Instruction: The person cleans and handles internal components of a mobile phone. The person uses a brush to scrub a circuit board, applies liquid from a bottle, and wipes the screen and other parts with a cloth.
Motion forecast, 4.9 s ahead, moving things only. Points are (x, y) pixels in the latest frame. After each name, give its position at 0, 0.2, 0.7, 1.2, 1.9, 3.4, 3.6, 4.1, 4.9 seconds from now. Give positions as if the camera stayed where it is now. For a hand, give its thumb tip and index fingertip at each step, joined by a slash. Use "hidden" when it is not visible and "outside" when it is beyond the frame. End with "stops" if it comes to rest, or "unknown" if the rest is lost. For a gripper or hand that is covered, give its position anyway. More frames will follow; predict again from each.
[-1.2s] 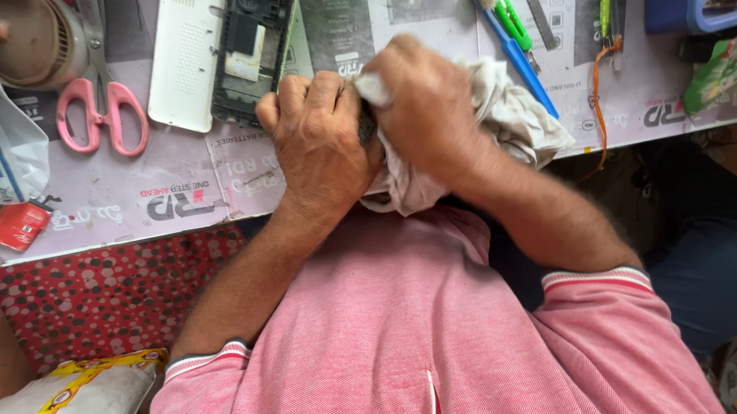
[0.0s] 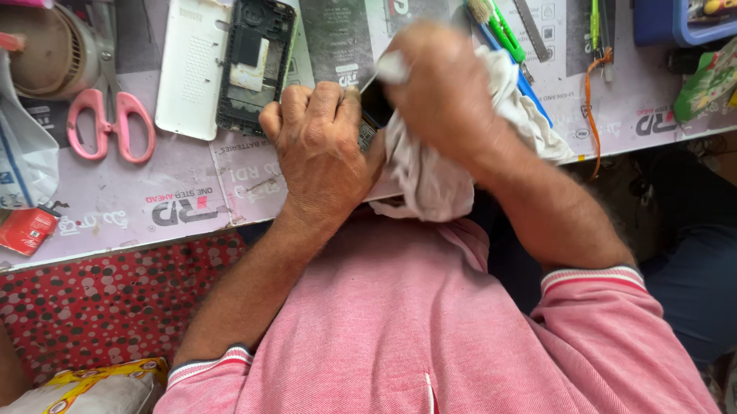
white cloth: (443, 167) (434, 156) (423, 169) (432, 164) (553, 218) (19, 194) stops
phone circuit board with screen: (372, 110) (374, 106) (374, 103) (375, 104) (379, 102) (378, 108) (378, 108) (383, 87) (412, 93)
left hand: (401, 124)/(352, 89) (388, 130)/(354, 91) (400, 126)/(349, 90) (393, 130)/(350, 96) (377, 110)/(357, 89) (305, 129)/(299, 78) (354, 107)/(346, 66) (368, 99)/(353, 52) (397, 74)/(385, 57)
right hand: (381, 77)/(393, 64) (377, 50)/(393, 49) (387, 114)/(395, 101) (423, 134)/(434, 119) (573, 189)/(605, 161) (432, 122)/(447, 112) (427, 113)/(440, 101) (423, 110)/(440, 97) (430, 114)/(409, 109)

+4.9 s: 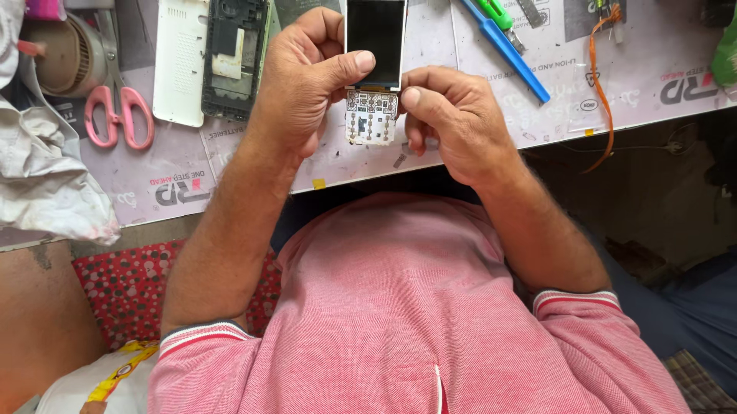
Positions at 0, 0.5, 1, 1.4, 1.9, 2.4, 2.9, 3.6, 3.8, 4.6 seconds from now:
phone circuit board with screen: (373, 69) (381, 61) (338, 51) (333, 51) (333, 56) (330, 57) (322, 64) (324, 63) (326, 63) (339, 66)
left hand: (370, 55)/(358, 41) (374, 60)/(338, 16) (282, 3)/(369, 18) outside/(368, 24) outside/(369, 30) (283, 5)/(368, 25) (273, 10)/(356, 30) (273, 8)/(359, 28) (275, 3)/(359, 31) (288, 15)/(369, 38)
right hand: (410, 93)/(392, 91) (402, 90)/(397, 79) (417, 59)/(426, 54) (423, 59)/(437, 60) (427, 55)/(439, 59) (436, 51)/(448, 55) (437, 52)/(449, 59) (436, 56)/(449, 60) (474, 60)/(493, 49) (515, 29)/(527, 23)

